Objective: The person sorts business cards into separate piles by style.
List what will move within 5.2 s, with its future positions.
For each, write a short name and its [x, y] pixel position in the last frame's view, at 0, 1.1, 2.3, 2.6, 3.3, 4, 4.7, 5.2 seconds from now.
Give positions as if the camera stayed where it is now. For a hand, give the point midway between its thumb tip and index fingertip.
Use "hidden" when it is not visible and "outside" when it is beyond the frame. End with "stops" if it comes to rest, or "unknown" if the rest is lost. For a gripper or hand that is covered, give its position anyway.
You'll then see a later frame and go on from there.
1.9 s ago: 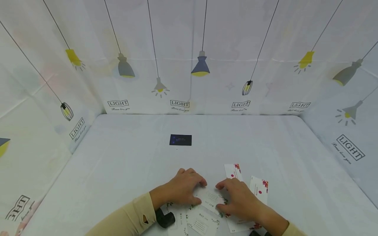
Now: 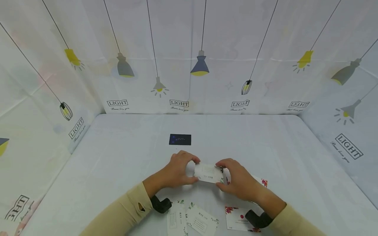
white business card with green leaves: [209, 173] [205, 146] [203, 140] stops
left hand: [204, 170] [201, 145] [200, 139] [201, 139] [200, 138] [200, 138] [202, 144] [200, 161]
right hand: [220, 173] [219, 146] [216, 139] [216, 140] [215, 140] [215, 139] [213, 144] [212, 159]

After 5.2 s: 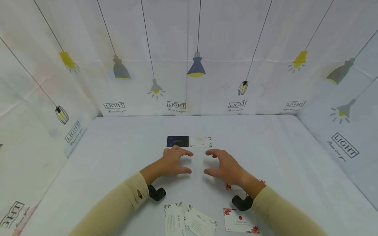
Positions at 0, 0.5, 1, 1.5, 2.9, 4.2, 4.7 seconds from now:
white business card with green leaves: [201, 222] [201, 222] [201, 222] [200, 218] [200, 208] [202, 190] [201, 177]
left hand: [198, 163] [196, 184] [199, 204] [199, 206] [198, 203] [199, 188] [198, 176]
right hand: [209, 160] [208, 187] [206, 205] [204, 213] [207, 203] [211, 189] [214, 176]

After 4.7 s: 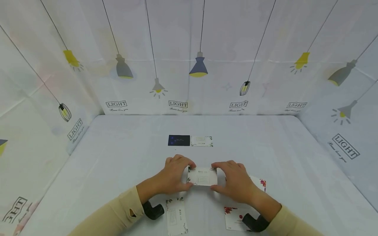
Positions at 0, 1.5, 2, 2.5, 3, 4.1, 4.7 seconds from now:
white business card with green leaves: [203, 176] [203, 146] [203, 142] stops
left hand: [199, 175] [197, 146] [197, 142] stops
right hand: [215, 175] [218, 146] [217, 142] [216, 141] stops

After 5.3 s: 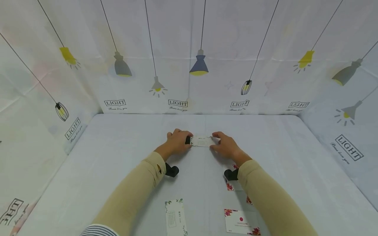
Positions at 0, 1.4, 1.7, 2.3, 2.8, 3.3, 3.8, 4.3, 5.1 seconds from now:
white business card with green leaves: [175, 218] [175, 218] [176, 219] [178, 218] [180, 218] [182, 211] [189, 200] stops
left hand: [197, 141] [183, 197] [182, 205] [185, 205] [184, 209] [184, 205] [187, 199] [188, 195] [186, 194]
right hand: [216, 140] [199, 174] [197, 179] [197, 182] [198, 182] [197, 183] [196, 191] [197, 193] [197, 195]

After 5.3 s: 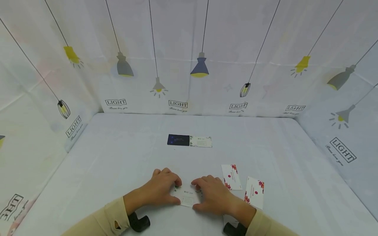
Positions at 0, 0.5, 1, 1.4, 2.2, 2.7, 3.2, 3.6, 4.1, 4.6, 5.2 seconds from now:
white business card with green leaves: [188, 196] [190, 191] [192, 182] [196, 168] [202, 148] [202, 143] stops
left hand: [185, 193] [187, 189] [188, 181] [192, 167] [197, 147] [198, 141] stops
right hand: [196, 193] [198, 189] [201, 180] [208, 168] [215, 149] [215, 142] stops

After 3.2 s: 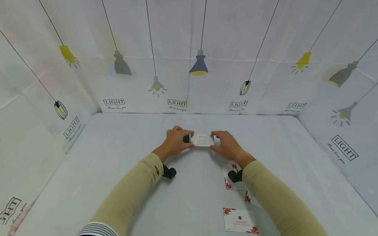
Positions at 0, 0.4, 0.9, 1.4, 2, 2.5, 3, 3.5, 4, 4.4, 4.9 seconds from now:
white business card with red flowers: [231, 179] [231, 179] [231, 179] [231, 179] [231, 179] [231, 179] [231, 179] [231, 179] [237, 177] [233, 173] [233, 171]
left hand: [199, 139] [200, 139] [198, 139] [198, 139] [200, 139] [200, 140] [204, 140] [226, 161] [228, 171] [222, 165] [223, 163]
right hand: [215, 139] [215, 138] [213, 139] [213, 140] [214, 139] [213, 140] [221, 143] [235, 168] stops

